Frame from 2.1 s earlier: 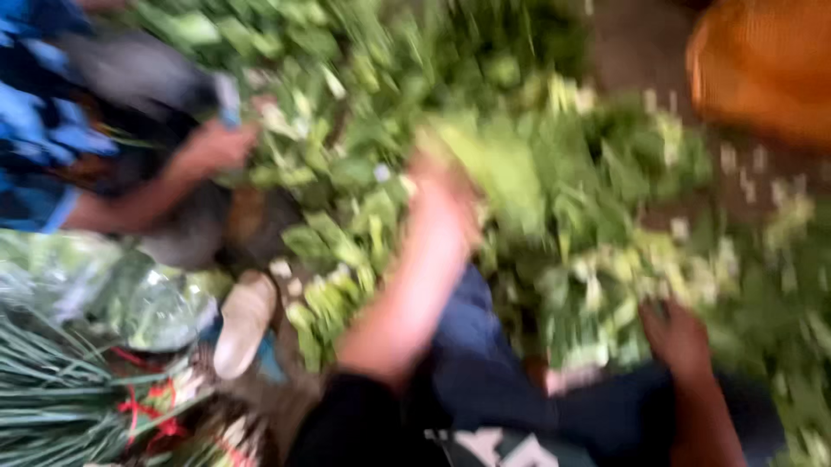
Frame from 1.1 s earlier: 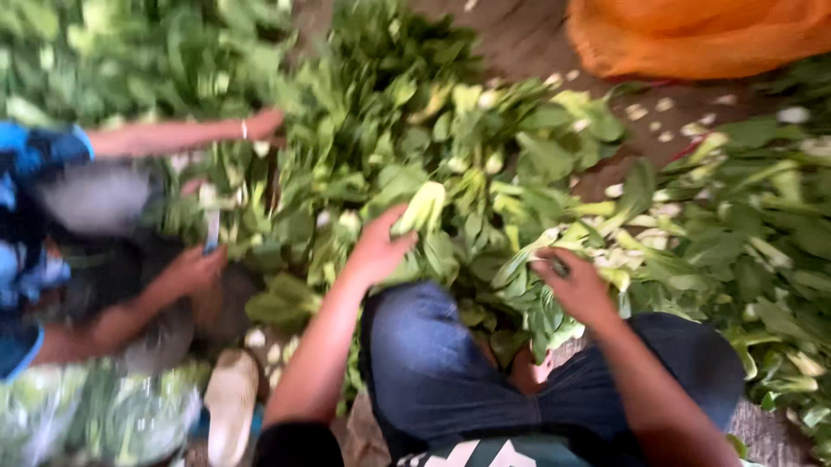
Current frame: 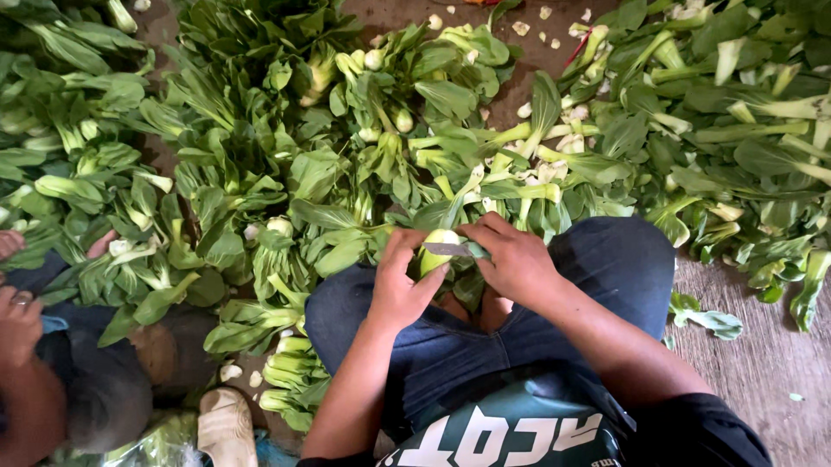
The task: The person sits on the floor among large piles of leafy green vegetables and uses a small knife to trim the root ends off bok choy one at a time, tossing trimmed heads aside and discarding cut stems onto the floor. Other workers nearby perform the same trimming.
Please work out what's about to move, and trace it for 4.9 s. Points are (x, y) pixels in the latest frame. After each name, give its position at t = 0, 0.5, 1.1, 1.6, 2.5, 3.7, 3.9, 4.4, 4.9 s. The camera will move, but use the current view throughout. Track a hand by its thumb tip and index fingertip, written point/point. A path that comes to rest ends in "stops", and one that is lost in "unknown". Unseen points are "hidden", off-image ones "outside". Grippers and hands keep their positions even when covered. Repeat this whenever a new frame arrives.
small knife with teal handle: (452, 249) (482, 225) (510, 203) hidden hidden (487, 231) (494, 225) (510, 211) (525, 199)
bok choy head: (439, 252) (455, 236) (425, 248) hidden hidden hidden hidden hidden hidden
bok choy head: (439, 163) (439, 163) (439, 163) (439, 163) (435, 167) (471, 224) (472, 226) (473, 226) (484, 200)
left hand: (444, 266)/(429, 241) (459, 256)/(439, 226) (391, 237)/(393, 221) (357, 202)/(354, 191) (387, 199)/(379, 186) (477, 244)/(465, 208) (476, 244)/(464, 213) (483, 236)/(462, 217) (486, 212)/(492, 208)
right hand: (481, 259)/(462, 230) (471, 246)/(469, 214) (488, 212)/(490, 197) (456, 156)/(469, 122) (452, 182)/(445, 158) (518, 239)/(495, 205) (526, 229)/(512, 200) (482, 257)/(493, 221) (512, 219)/(518, 197)

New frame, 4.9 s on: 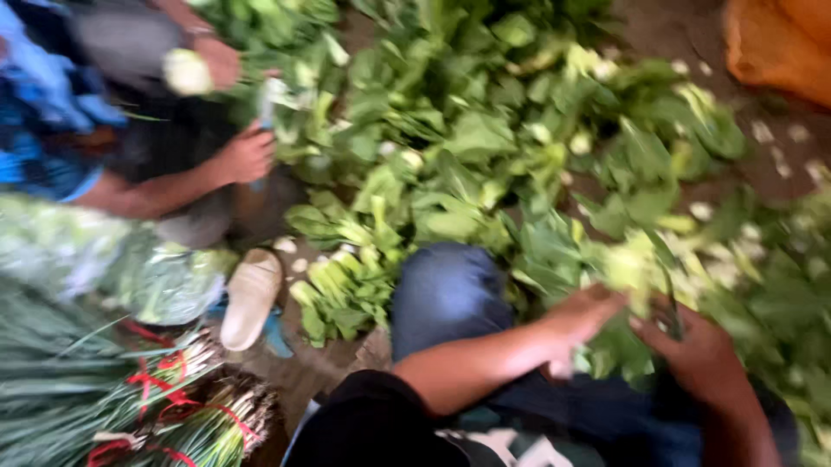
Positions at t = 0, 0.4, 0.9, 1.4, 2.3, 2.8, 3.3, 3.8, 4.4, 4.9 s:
small knife with teal handle: (671, 309) (589, 242) (566, 248) (643, 334) (584, 305) (644, 294) (640, 312) (649, 300) (661, 285) (616, 308)
bok choy head: hidden (555, 257) (547, 275) (590, 281) (584, 292) (583, 291) (581, 313) (585, 293) (578, 258) (595, 286)
left hand: (615, 289)/(618, 286) (324, 41)/(338, 8) (526, 197)/(525, 187) (609, 293)/(610, 247) (579, 307)/(589, 261) (585, 317)/(590, 261) (574, 346)/(602, 279) (583, 323)/(593, 266) (595, 288)/(576, 228) (585, 308)/(602, 254)
right hand: (645, 318)/(661, 299) (570, 242)/(584, 227) (550, 258)/(558, 248) (611, 331)/(623, 305) (604, 330)/(617, 297) (636, 319)/(644, 300) (613, 318)/(613, 304) (595, 320)/(613, 285) (642, 303)/(685, 270) (598, 313)/(630, 272)

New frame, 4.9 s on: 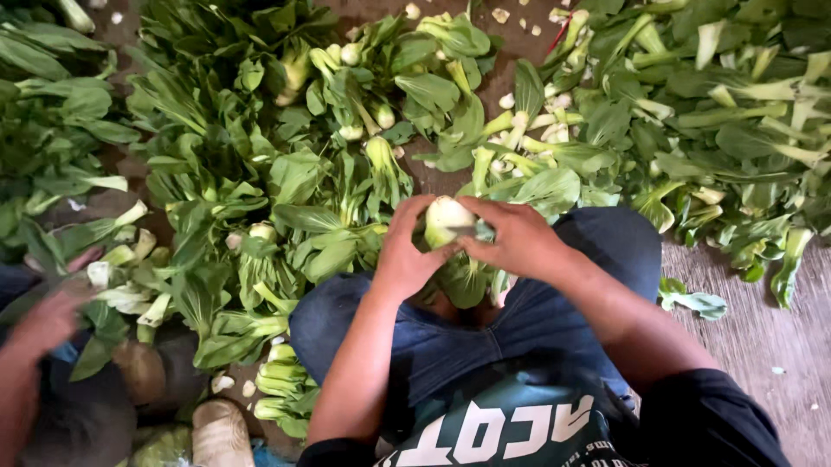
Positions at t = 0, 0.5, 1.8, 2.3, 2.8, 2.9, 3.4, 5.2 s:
small knife with teal handle: (473, 231) (513, 177) (432, 234) (541, 134) (497, 149) (496, 154) (491, 190) hidden
bok choy head: (448, 226) (448, 212) (422, 224) (411, 204) (205, 101) hidden hidden hidden
bok choy head: hidden hidden hidden hidden hidden hidden (350, 224) (389, 171)
left hand: (455, 248)/(432, 199) (461, 235)/(429, 182) (434, 249)/(405, 201) (436, 219)/(391, 188) (212, 145)/(218, 135) (108, 108)/(117, 96) (356, 238)/(356, 219) (416, 173)/(357, 141)
right hand: (463, 245)/(461, 196) (516, 189)/(498, 169) (468, 228)/(444, 200) (530, 145)/(529, 130) (480, 157)/(489, 145) (481, 159)/(489, 152) (477, 195)/(477, 184) unknown

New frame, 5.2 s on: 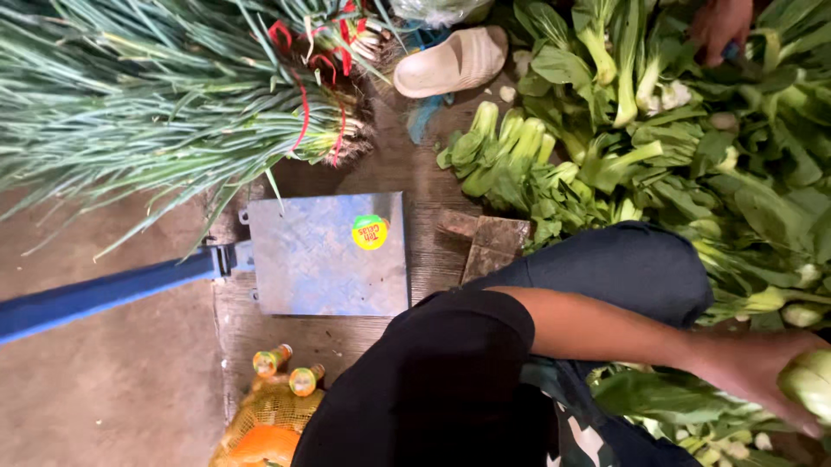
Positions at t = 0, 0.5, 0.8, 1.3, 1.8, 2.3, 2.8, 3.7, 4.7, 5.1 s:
small knife with teal handle: hidden outside (741, 446) (750, 440) (706, 431) (720, 453) (746, 458) (717, 428) hidden hidden
bok choy head: (805, 384) (758, 394) (759, 409) (736, 400) (741, 400) (738, 415) (733, 432) outside hidden hidden
bok choy head: (745, 303) (745, 303) (745, 303) (745, 303) (745, 303) (745, 303) (745, 303) (745, 303) (754, 296) (759, 362)
left hand: (816, 435)/outside (731, 423)/(794, 374) (718, 425)/(796, 389) (702, 422)/(760, 382) (746, 426)/(768, 380) (739, 419)/(750, 380) (735, 383)/(737, 324) outside (664, 386)/(668, 379) (750, 376)/(753, 341)

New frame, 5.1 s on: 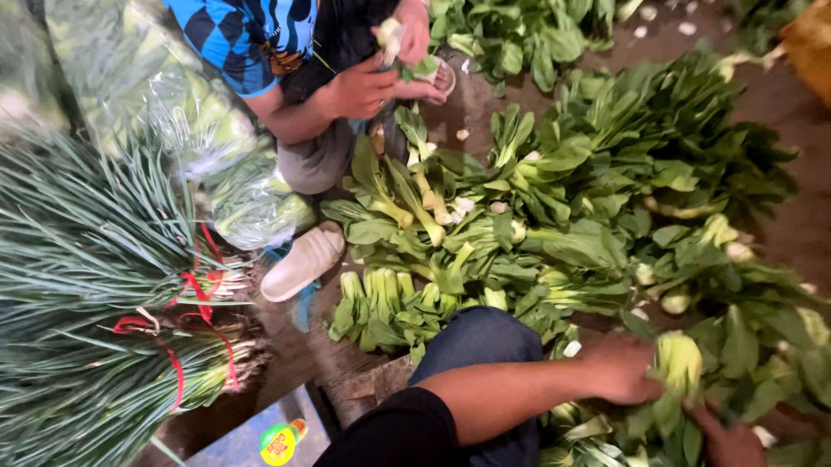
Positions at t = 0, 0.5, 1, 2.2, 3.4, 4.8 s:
small knife with teal handle: hidden outside outside hidden (652, 459) (634, 423)
bok choy head: (675, 370) (688, 392) (645, 456) outside hidden hidden
left hand: (664, 394)/(648, 357) (685, 438)/(693, 372) outside/(680, 446) (665, 416)/(662, 400) (676, 147)/(667, 139) (605, 378)/(642, 366)
right hand: (686, 407)/(695, 381) outside outside outside (633, 447)/(645, 438) (607, 423)/(644, 406)

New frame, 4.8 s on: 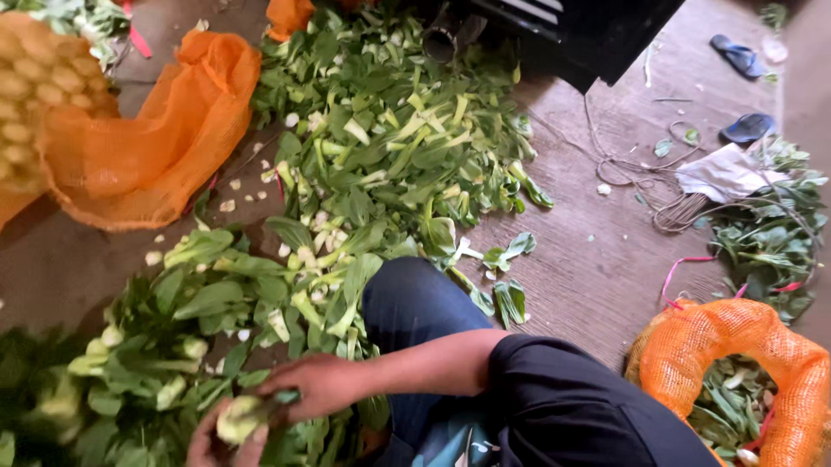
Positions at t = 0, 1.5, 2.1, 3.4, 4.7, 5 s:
small knife with teal handle: (275, 400) (323, 405) (319, 367) (319, 334) (334, 335) (340, 344)
bok choy head: (241, 420) (294, 425) (272, 415) hidden hidden hidden
left hand: (263, 415)/(238, 389) (316, 425)/(273, 427) (291, 412)/(251, 420) outside outside outside
right hand: (283, 425)/(258, 396) (346, 394)/(317, 384) (318, 383)/(305, 364) (312, 350)/(306, 339) (332, 349)/(324, 338) (338, 355)/(329, 345)

